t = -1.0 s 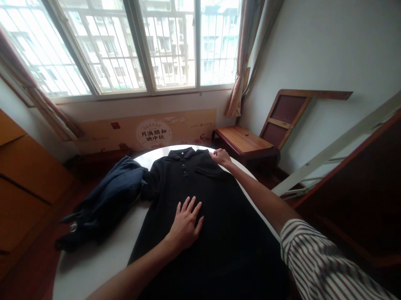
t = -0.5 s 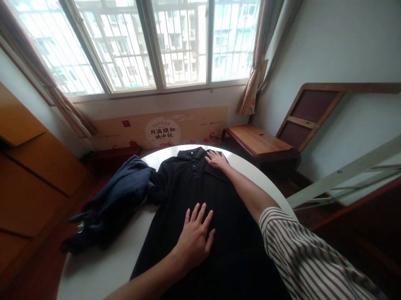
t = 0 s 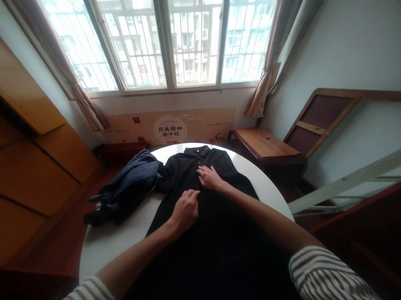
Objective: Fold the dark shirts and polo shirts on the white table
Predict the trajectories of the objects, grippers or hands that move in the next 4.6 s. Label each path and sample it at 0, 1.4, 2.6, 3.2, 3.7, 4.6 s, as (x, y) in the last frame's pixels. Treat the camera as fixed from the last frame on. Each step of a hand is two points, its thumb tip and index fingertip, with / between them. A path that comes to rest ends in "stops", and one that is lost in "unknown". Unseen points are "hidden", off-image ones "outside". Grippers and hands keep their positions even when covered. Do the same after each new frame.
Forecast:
black polo shirt: (204, 215) (210, 223) (208, 210) (213, 237) (211, 245) (206, 240)
right hand: (200, 179)/(196, 172) (188, 220)/(183, 204) (189, 222)/(184, 205) (267, 239)/(266, 236) outside/(310, 272) (241, 273)/(236, 262)

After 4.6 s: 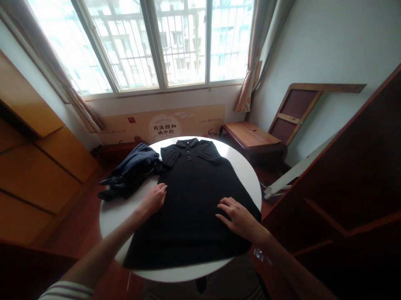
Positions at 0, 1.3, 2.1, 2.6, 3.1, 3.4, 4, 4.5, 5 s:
black polo shirt: (194, 203) (202, 194) (200, 183) (200, 185) (200, 189) (199, 188) (200, 189) (199, 190) (198, 194)
left hand: (166, 192)/(169, 187) (186, 153)/(185, 151) (182, 188)/(186, 185) (146, 234)/(165, 224) (137, 244)/(154, 235) (142, 229)/(154, 217) (145, 237)/(149, 228) (182, 157)/(181, 153) (175, 153)/(172, 148)
right hand: (216, 216)/(214, 211) (204, 156)/(203, 152) (212, 181)/(214, 180) (252, 222)/(238, 218) (257, 225)/(241, 217) (268, 220)/(250, 206) (275, 224)/(260, 210) (196, 167)/(195, 163) (195, 168)/(193, 162)

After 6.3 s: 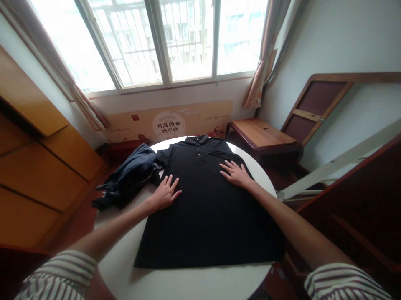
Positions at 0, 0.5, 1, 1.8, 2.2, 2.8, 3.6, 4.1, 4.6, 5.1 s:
black polo shirt: (204, 200) (203, 201) (204, 197) (204, 199) (205, 197) (204, 202) (204, 202) (206, 199) (205, 196) (215, 194)
left hand: (180, 191)/(178, 180) (179, 162)/(175, 160) unknown
right hand: (221, 171)/(220, 164) (224, 159)/(224, 152) (191, 227)/(180, 207) (189, 247)/(174, 222) (189, 246)/(175, 222) (254, 222)/(251, 214) (277, 232)/(284, 223) (130, 264)/(131, 253) (144, 246)/(147, 238) (197, 227)/(197, 221)

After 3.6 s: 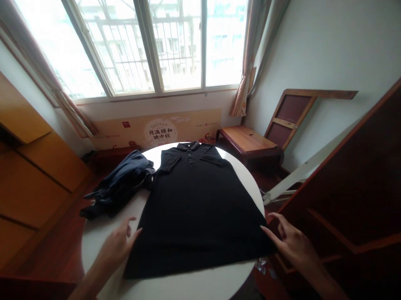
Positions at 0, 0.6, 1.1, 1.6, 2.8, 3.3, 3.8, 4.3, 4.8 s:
black polo shirt: (195, 207) (199, 203) (198, 200) (207, 197) (223, 208) (218, 206) (218, 209) (217, 205) (218, 205)
left hand: (138, 228)/(137, 220) (163, 161)/(163, 160) (165, 158)/(160, 154) (174, 145)/(170, 140) (206, 177)/(196, 173) (193, 193)/(189, 187) unknown
right hand: (262, 226)/(267, 218) (123, 271)/(124, 261) (137, 253)/(140, 245) (190, 225)/(190, 220) (267, 234)/(268, 220) (265, 256)/(258, 239) (227, 175)/(230, 172) (229, 173)/(232, 168) (256, 229)/(258, 216)

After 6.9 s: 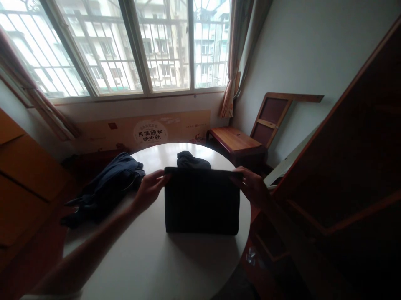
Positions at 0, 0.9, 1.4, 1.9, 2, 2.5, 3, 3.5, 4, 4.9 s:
black polo shirt: (202, 196) (197, 184) (198, 182) (198, 180) (198, 180) (197, 212) (197, 209) (197, 205) (196, 203) (195, 201)
left hand: (170, 177)/(172, 177) (188, 162)/(189, 157) (189, 163)/(187, 157) (182, 171)/(177, 172) (182, 172)/(177, 174) (173, 187)/(166, 185) (168, 170)/(167, 169) (175, 171)/(176, 165) (176, 179)/(171, 170) (178, 190)/(175, 180)
right hand: (230, 178)/(228, 178) (192, 166)/(192, 160) (199, 161)/(202, 156) (207, 173)/(212, 173) (206, 176)/(210, 174) (205, 182)/(210, 179) (206, 170)/(206, 168) (190, 174)/(188, 168) (205, 184)/(209, 173) (204, 188)/(207, 177)

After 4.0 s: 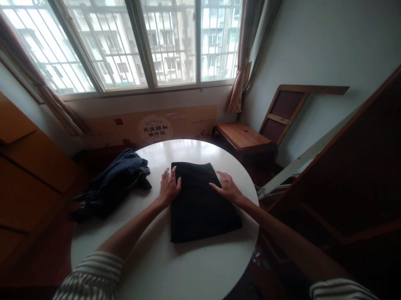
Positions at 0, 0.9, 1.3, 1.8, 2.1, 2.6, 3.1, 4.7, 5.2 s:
black polo shirt: (200, 203) (200, 201) (193, 213) (190, 197) (192, 198) (193, 198) (190, 197) (201, 193) (229, 174)
left hand: (180, 178)/(176, 168) (183, 189)/(179, 179) (160, 188)/(159, 178) (174, 191)/(164, 175) (177, 189)/(181, 179) (181, 203)/(174, 187) (172, 177)/(170, 178) (198, 207)/(191, 186) (229, 183)/(219, 170)
right hand: (210, 183)/(215, 171) (210, 189)/(213, 176) (223, 188)/(230, 159) (204, 186)/(210, 170) (194, 183)/(196, 173) (201, 187)/(201, 176) (208, 183)/(208, 182) (210, 175)/(211, 165) (234, 156)/(234, 152)

